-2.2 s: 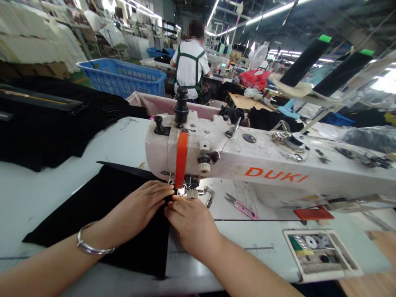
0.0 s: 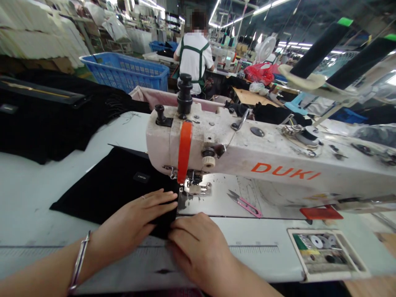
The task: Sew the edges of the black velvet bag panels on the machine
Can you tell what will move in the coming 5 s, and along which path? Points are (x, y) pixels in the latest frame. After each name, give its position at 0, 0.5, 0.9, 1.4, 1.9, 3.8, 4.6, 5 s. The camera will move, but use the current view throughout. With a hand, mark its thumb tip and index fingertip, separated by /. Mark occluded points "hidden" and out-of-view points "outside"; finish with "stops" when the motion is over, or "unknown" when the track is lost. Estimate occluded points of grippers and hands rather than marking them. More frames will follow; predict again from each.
black velvet bag panel: (124, 188) (123, 186) (125, 186) (125, 187) (127, 186) (126, 151) (119, 234) (128, 247)
left hand: (153, 216)/(179, 204) (158, 211)/(176, 198) (152, 235)/(175, 227) (160, 236)/(172, 236) unknown
right hand: (171, 239)/(170, 244) (178, 228)/(171, 228) (175, 238)/(171, 242) (176, 248)/(172, 250) (176, 246)/(170, 244) unknown

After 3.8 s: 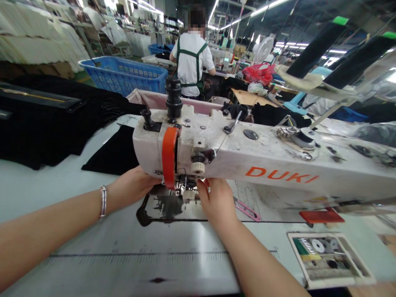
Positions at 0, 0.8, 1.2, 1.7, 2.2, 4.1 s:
black velvet bag panel: (121, 155) (112, 242) (120, 255) (125, 249) (114, 251) (116, 240)
left hand: (152, 176)/(166, 181) (135, 234)/(166, 218) (162, 208)/(170, 205) (153, 200)/(175, 194) (145, 199)/(168, 201) outside

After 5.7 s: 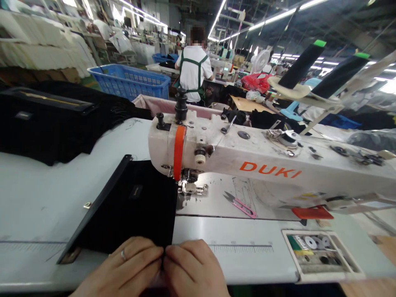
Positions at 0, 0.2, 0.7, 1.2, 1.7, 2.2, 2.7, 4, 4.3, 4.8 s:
black velvet bag panel: (131, 206) (137, 198) (139, 179) (140, 162) (138, 156) (136, 152) (130, 240) (116, 205) (123, 187) (129, 165)
left hand: (140, 271)/(164, 268) (139, 255)/(166, 252) (155, 217)/(172, 219) (165, 192)/(176, 195) (166, 182)/(178, 184) (160, 178)/(172, 180) (144, 214)/(176, 210) (161, 237)/(173, 221) (165, 216)/(176, 205) (164, 197)/(174, 192)
right hand: (170, 257)/(162, 260) (172, 254)/(164, 248) (174, 228)/(169, 222) (179, 204)/(175, 196) (182, 202)/(177, 196) (197, 198)/(195, 197) (189, 202)/(182, 202) (179, 228)/(170, 218) (181, 212)/(174, 206) (192, 201)/(184, 197)

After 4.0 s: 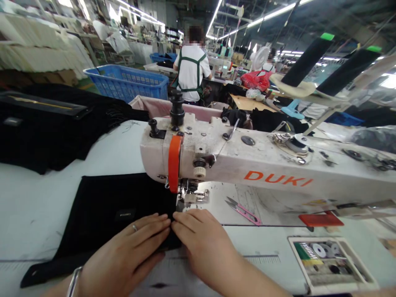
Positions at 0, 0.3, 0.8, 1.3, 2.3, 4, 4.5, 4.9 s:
black velvet bag panel: (111, 216) (119, 195) (125, 172) (122, 184) (123, 175) hidden hidden hidden
black velvet bag panel: (35, 130) (35, 130) (35, 130) (35, 130) (35, 130) (35, 130) (35, 130) (24, 134)
metal swing-away seam guide: (194, 198) (194, 198) (192, 200) (194, 198) (194, 198) (198, 190) (204, 202) (204, 202)
left hand: (160, 249)/(172, 230) (164, 225)/(176, 213) (163, 204)/(173, 198) (169, 206)/(175, 206) (170, 192)/(175, 195) unknown
right hand: (179, 238)/(170, 228) (182, 220)/(173, 213) (193, 208)/(184, 204) (180, 212)/(176, 211) (186, 202)/(178, 203) (193, 207)/(187, 199) (180, 224)/(172, 223) unknown

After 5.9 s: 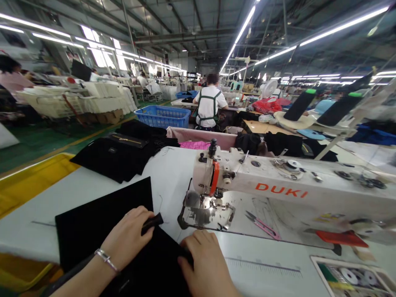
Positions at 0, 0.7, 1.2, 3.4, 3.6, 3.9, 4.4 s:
black velvet bag panel: (111, 243) (149, 260) (155, 261) (157, 251) (158, 255) (153, 254) (134, 256)
left hand: (153, 226)/(156, 220) (149, 238)/(156, 224) (144, 236)/(147, 228) unknown
right hand: (182, 259)/(182, 251) (177, 249)/(181, 251) (184, 249)/(184, 241) (189, 234)/(184, 223) (190, 232)/(184, 231) (187, 238)/(180, 236) (174, 250)/(170, 243)

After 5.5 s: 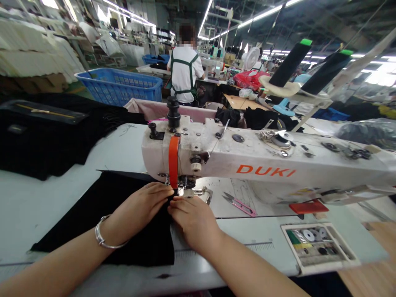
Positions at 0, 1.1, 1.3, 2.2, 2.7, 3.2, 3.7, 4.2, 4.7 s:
black velvet bag panel: (111, 216) (109, 219) (112, 219) (118, 218) (115, 218) (115, 217) (114, 218) (119, 199) (120, 192)
metal swing-away seam guide: (204, 196) (204, 196) (204, 196) (204, 196) (191, 194) stops
right hand: (172, 216)/(165, 211) (176, 216)/(166, 214) (175, 216)/(166, 214) (168, 259)/(155, 260) (196, 198)/(195, 197) (173, 276)/(170, 269) (173, 278)/(168, 278) (173, 249)/(169, 250) (176, 237)/(172, 240)

